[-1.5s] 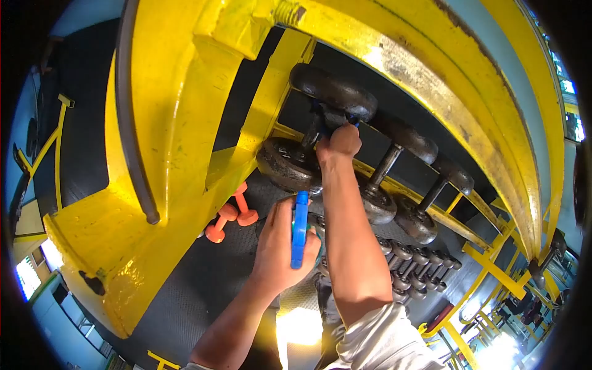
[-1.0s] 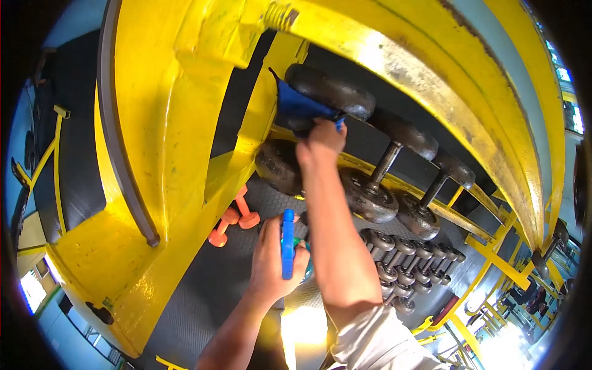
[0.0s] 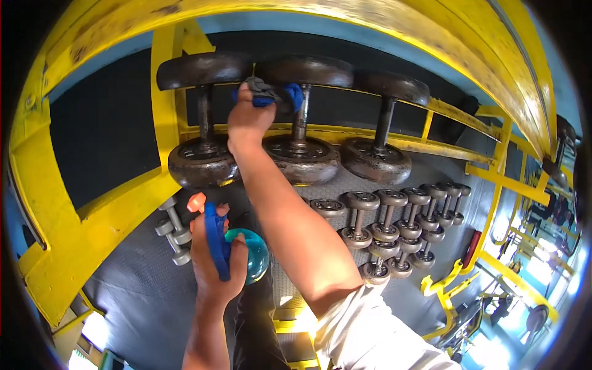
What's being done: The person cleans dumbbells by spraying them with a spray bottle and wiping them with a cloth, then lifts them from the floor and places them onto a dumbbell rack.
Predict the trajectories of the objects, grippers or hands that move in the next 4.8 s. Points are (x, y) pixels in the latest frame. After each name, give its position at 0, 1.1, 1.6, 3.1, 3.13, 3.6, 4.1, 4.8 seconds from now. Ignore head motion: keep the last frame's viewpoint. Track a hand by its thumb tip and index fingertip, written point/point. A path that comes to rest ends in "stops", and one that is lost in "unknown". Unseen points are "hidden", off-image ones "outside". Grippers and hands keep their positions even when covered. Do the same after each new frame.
teal spray bottle with blue trigger: (237, 250) (283, 257) (345, 256) (320, 316) (318, 317) (316, 320) (360, 312) (388, 301)
blue and gray cloth: (274, 94) (338, 97) (375, 109) (291, 288) (287, 290) (300, 287) (353, 278) (383, 270)
left hand: (235, 242)/(220, 214) (285, 250)/(276, 221) (346, 253)/(344, 224) (323, 312)/(317, 297) (322, 313)/(316, 297) (318, 315)/(315, 303) (362, 311)/(364, 298) (389, 301)/(391, 289)
right hand: (250, 87)/(271, 87) (309, 111)/(311, 101) (373, 124)/(382, 115) (316, 269)/(299, 284) (318, 269)/(299, 283) (352, 275)/(347, 277) (378, 262)/(385, 259) (368, 258)/(368, 258)

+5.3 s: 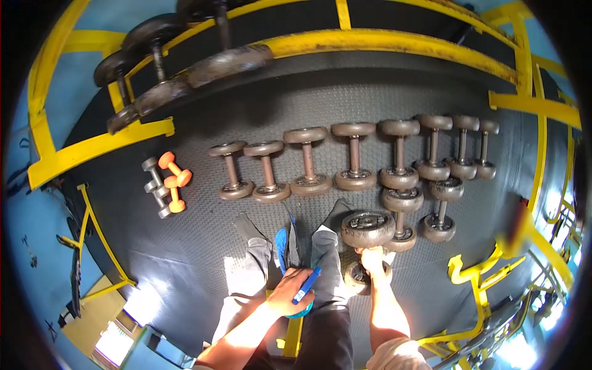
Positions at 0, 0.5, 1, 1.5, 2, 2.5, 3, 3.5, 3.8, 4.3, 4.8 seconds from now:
teal spray bottle with blue trigger: (302, 294) (280, 312) (167, 304) (171, 251) (252, 140) (298, 127) (266, 141) (228, 198) (236, 197) (288, 130) (297, 124)
blue and gray cloth: (287, 246) (264, 258) (145, 255) (154, 245) (214, 126) (254, 108) (234, 133) (202, 173) (210, 175) (270, 86) (313, 107)
black round-plate dumbbell: (369, 253) (335, 259) (208, 279) (202, 148) (301, 13) (309, 12) (326, 18) (344, 16) (330, 15) (304, 11) (305, 9)
left hand: (310, 295)/(315, 273) (295, 308)/(289, 283) (173, 310)/(167, 286) (175, 257)/(165, 222) (263, 130)/(242, 102) (317, 109)/(286, 86) (280, 123)/(258, 96) (234, 189)/(223, 168) (243, 189)/(234, 164) (301, 123)/(306, 93) (305, 109)/(307, 92)
right hand: (362, 253)/(362, 257) (339, 246)/(338, 249) (243, 256)/(248, 257) (239, 131)/(242, 133) (300, 15)/(307, 16) (306, 12)/(307, 13) (314, 12)/(314, 16) (336, 27)/(339, 24) (315, 12)/(315, 15) (296, 16)/(318, 17) (324, 119)/(328, 114)

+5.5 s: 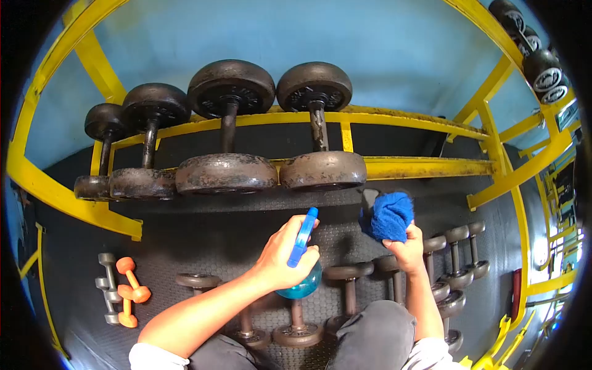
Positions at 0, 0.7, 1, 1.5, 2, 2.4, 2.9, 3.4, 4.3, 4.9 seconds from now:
teal spray bottle with blue trigger: (300, 266) (284, 274) (301, 273) (290, 267) (291, 270) (290, 267) (283, 246) (290, 263) (278, 250) (293, 231)
blue and gray cloth: (387, 216) (344, 207) (312, 214) (304, 151) (344, 202) (407, 173) (357, 122) (305, 141) (280, 120) (392, 99)
left hand: (312, 249)/(314, 233) (288, 263)/(288, 235) (300, 265)/(302, 237) (288, 257)/(282, 229) (296, 261)/(295, 228) (295, 259)/(295, 222) (290, 247)/(290, 207) (300, 262)/(304, 224) (290, 255)/(286, 210) (314, 193)/(307, 167)
right hand: (382, 244)/(381, 226) (323, 218)/(323, 205) (308, 218)/(306, 203) (281, 196)/(284, 181) (321, 188)/(338, 170) (379, 170)/(384, 139) (351, 106)/(347, 93) (309, 140)/(321, 142) (295, 128)/(300, 127) (386, 97)/(390, 89)

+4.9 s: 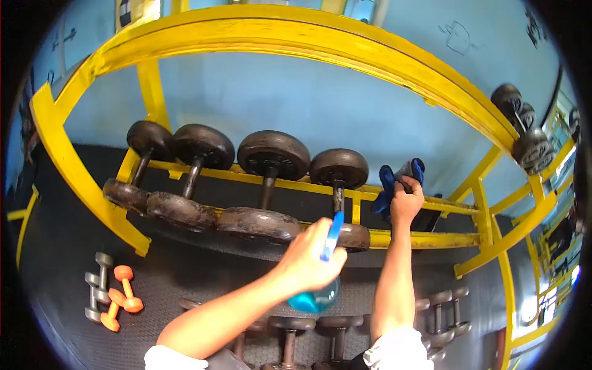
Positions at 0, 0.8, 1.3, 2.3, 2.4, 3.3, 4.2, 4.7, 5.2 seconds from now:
teal spray bottle with blue trigger: (317, 276) (342, 222) (331, 220) (307, 188) (308, 189) (313, 193) (311, 197) (333, 289) (326, 304)
blue and gray cloth: (398, 185) (357, 190) (375, 179) (328, 152) (340, 151) (351, 215) (349, 222) (364, 264) (356, 281)
left hand: (337, 251)/(334, 233) (367, 199)/(363, 189) (350, 192)/(345, 179) (323, 170)/(322, 155) (324, 175)/(326, 159) (330, 179)/(334, 162) (320, 179)/(335, 149) (333, 269)/(360, 235) (332, 296)/(341, 259)
right hand: (394, 184)/(398, 177) (344, 203)/(350, 191) (378, 176)/(380, 165) (316, 156)/(315, 160) (317, 148)/(316, 156) (351, 203)/(346, 206) (358, 213)/(357, 203) (406, 230)/(363, 234) (438, 322)/(438, 319)

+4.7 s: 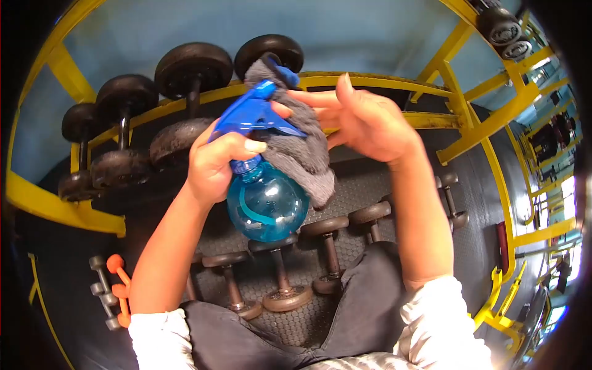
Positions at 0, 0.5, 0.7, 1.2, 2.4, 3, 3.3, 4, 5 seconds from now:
teal spray bottle with blue trigger: (263, 178) (274, 204) (279, 214) (328, 236) (425, 286) (539, 316) hidden hidden hidden
blue and gray cloth: (294, 134) (309, 169) (303, 181) (344, 212) (420, 258) (532, 262) hidden hidden outside
black round-plate dumbbell: hidden (403, 297) (403, 297) (393, 306) (397, 328) (485, 341) hidden hidden outside
left hand: (249, 150)/(280, 101) (275, 190)/(282, 147) (278, 205)/(281, 166) (331, 244)/(337, 224) (426, 303)/(430, 274) unknown
right hand: (337, 77)/(291, 103) (430, 210)/(430, 207) (431, 265)/(435, 264) (384, 297)/(387, 301) (386, 324)/(385, 326) (480, 344)/(468, 350) (539, 313)/(530, 324) (566, 156)/(570, 162) outside

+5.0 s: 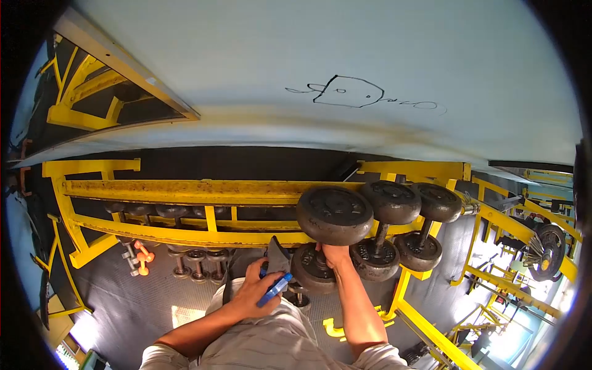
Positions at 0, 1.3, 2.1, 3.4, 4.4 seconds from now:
teal spray bottle with blue trigger: (274, 291) (297, 350) (274, 318) (279, 306) (264, 319)
blue and gray cloth: (276, 258) (328, 338) (323, 285) (327, 255) (322, 265)
black round-plate dumbbell: (326, 240) (324, 228) stops
left hand: (278, 299)/(283, 275) (302, 346)/(312, 335) (278, 313)/(289, 298) (281, 301)/(297, 284) (264, 315)/(274, 297)
right hand: (318, 231)/(317, 226) (334, 339)/(333, 331) (303, 291)/(334, 286) (327, 255)/(333, 253) (314, 272)/(335, 263)

